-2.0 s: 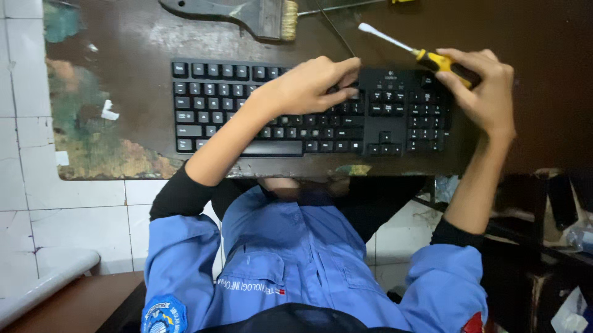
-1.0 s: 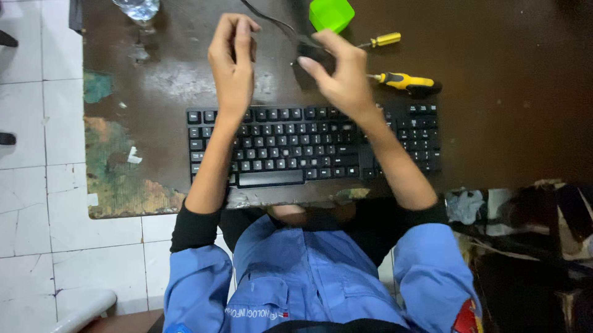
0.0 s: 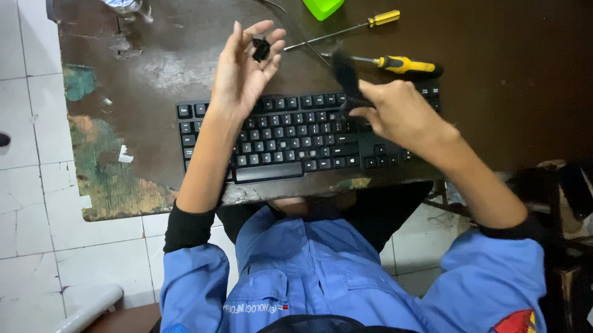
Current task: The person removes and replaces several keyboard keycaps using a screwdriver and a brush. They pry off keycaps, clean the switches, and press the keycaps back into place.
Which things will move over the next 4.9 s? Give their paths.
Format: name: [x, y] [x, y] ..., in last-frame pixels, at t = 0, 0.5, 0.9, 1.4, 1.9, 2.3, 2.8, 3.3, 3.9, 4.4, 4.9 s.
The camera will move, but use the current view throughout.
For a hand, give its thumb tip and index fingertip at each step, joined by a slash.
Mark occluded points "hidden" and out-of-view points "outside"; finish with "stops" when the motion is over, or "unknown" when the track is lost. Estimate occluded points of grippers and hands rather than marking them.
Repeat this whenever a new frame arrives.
dark-handled paintbrush: [349, 83] [382, 28] [282, 126] [292, 83] [307, 61] [293, 123] [354, 62] [338, 79] outside [431, 35] [431, 35]
small black keycap: [260, 44] [283, 60] hidden hidden hidden hidden hidden hidden hidden [319, 90] [318, 79]
wide black keycap: [260, 54] [288, 67] [281, 75] [273, 83] [271, 77] [269, 71] [266, 62] hidden hidden hidden hidden
left hand: [239, 25]/[269, 24] [256, 34]/[297, 42] [253, 45]/[278, 48] [272, 60]/[286, 47] [270, 53]/[284, 51] [257, 56]/[271, 64] [251, 45]/[284, 58] [277, 63]/[301, 68] [297, 63]/[297, 58] [331, 102]/[313, 95] [317, 71]/[325, 79]
right hand: [355, 115]/[348, 80] [330, 59]/[335, 35] [268, 89]/[264, 87] [271, 80]/[278, 74] [272, 73]/[286, 64] [263, 106]/[268, 89] [317, 54]/[324, 53] [307, 67]/[312, 66] [428, 14]/outside [349, 84]/[352, 49] [322, 95]/[324, 82]

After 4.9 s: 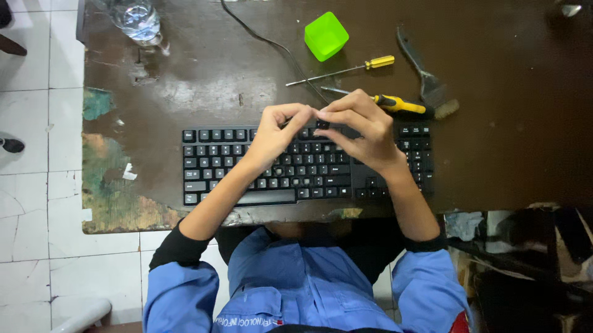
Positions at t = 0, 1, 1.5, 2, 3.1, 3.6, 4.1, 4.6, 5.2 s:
small black keycap: [315, 115] [334, 146] [327, 148] [326, 147] hidden hidden hidden hidden hidden
wide black keycap: hidden [277, 108] [287, 104] [291, 97] [348, 148] [339, 151] stops
left hand: [315, 107]/[322, 114] [280, 90]/[294, 77] [281, 101]/[294, 84] [298, 103]/[291, 89] [324, 136]/[324, 113] [318, 132]/[320, 116] [314, 125]/[314, 109] [314, 129]/[312, 116] [317, 133]/[314, 121]
right hand: [318, 129]/[320, 118] [331, 151]/[334, 141] [325, 150]/[324, 147] [325, 153]/[330, 156] [348, 149]/[350, 146] [340, 153]/[342, 152] [339, 154]/[340, 152] [339, 154]/[341, 151] [342, 155]/[338, 147]

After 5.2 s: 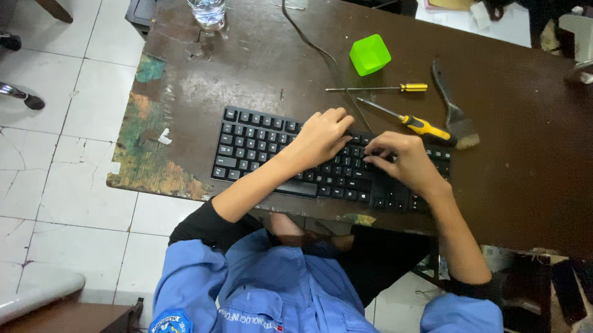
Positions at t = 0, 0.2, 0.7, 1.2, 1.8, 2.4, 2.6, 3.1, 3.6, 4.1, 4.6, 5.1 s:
yellow and black screwdriver: [408, 120] [408, 120] [408, 120] [408, 120] [408, 120] [408, 120] [408, 120] [408, 120] [408, 120] [408, 120] [402, 121] [421, 102]
wide black keycap: [368, 154] [364, 148] [362, 146] [366, 143] [362, 144] [363, 152] [361, 148] [356, 144] [352, 128] stops
black keyboard: [334, 161] [334, 161] [334, 161] [334, 161] [334, 161] [334, 161] [334, 161] [334, 161] [334, 161] [334, 161] [327, 159] [329, 147]
left hand: [347, 139]/[347, 127] [346, 143]/[347, 130] [346, 144]/[347, 130] [345, 145]/[347, 132] [350, 152]/[347, 132] [351, 153]/[350, 131] [357, 158]/[353, 131] [341, 214]/[370, 137] [337, 215]/[372, 145] [333, 215]/[370, 146] [334, 206]/[368, 140] [336, 193]/[361, 128]
right hand: [369, 162]/[366, 153] [364, 159]/[364, 154] [370, 162]/[368, 159] [370, 158]/[369, 161] [365, 162]/[366, 151] [367, 158]/[375, 130] [367, 161]/[373, 129] [371, 164]/[375, 133] [377, 113]/[377, 72] [373, 103]/[381, 73] [391, 129]/[392, 117] [406, 101]/[403, 97]

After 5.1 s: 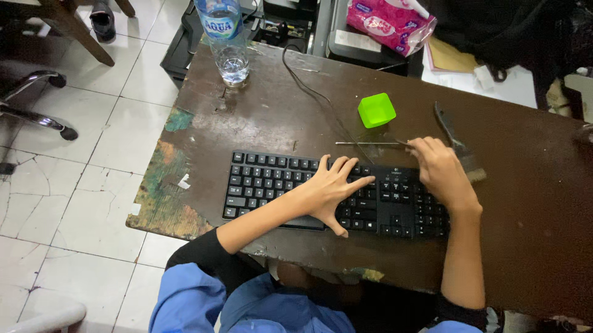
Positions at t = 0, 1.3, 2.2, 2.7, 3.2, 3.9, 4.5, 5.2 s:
yellow and black screwdriver: [426, 155] [367, 152] [376, 155] [376, 150] [381, 149] [366, 155] stops
left hand: [342, 240]/[369, 178] [342, 146]/[329, 120] [326, 136]/[323, 140] [326, 124]/[321, 143] [316, 114]/[323, 129] [324, 130]/[322, 138] stops
right hand: [412, 153]/[410, 149] [371, 163]/[371, 148] [398, 156]/[398, 165] [385, 161]/[397, 158] [384, 163]/[398, 161] [374, 172]/[387, 165] stops

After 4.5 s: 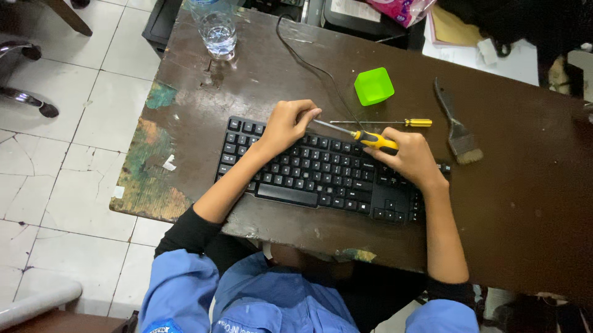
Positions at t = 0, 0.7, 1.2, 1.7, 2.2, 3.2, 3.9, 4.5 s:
yellow and black screwdriver: [362, 136] [362, 137] [376, 135] [495, 143] [490, 164] stops
dark-handled paintbrush: [456, 125] [456, 125] [456, 125] [456, 125] [466, 142] [250, 143] [265, 184] [455, 231]
left hand: [319, 111]/[318, 118] [317, 112]/[319, 117] [320, 113]/[317, 116] [293, 105]/[285, 106] [271, 102]/[279, 105] [266, 89]/[276, 92] stops
right hand: [368, 155]/[381, 145] [368, 154]/[382, 147] [386, 152]/[398, 142] [486, 156]/[502, 143] [452, 156]/[470, 138] [237, 162]/[237, 151] [242, 208]/[243, 195] [434, 216]/[434, 220]

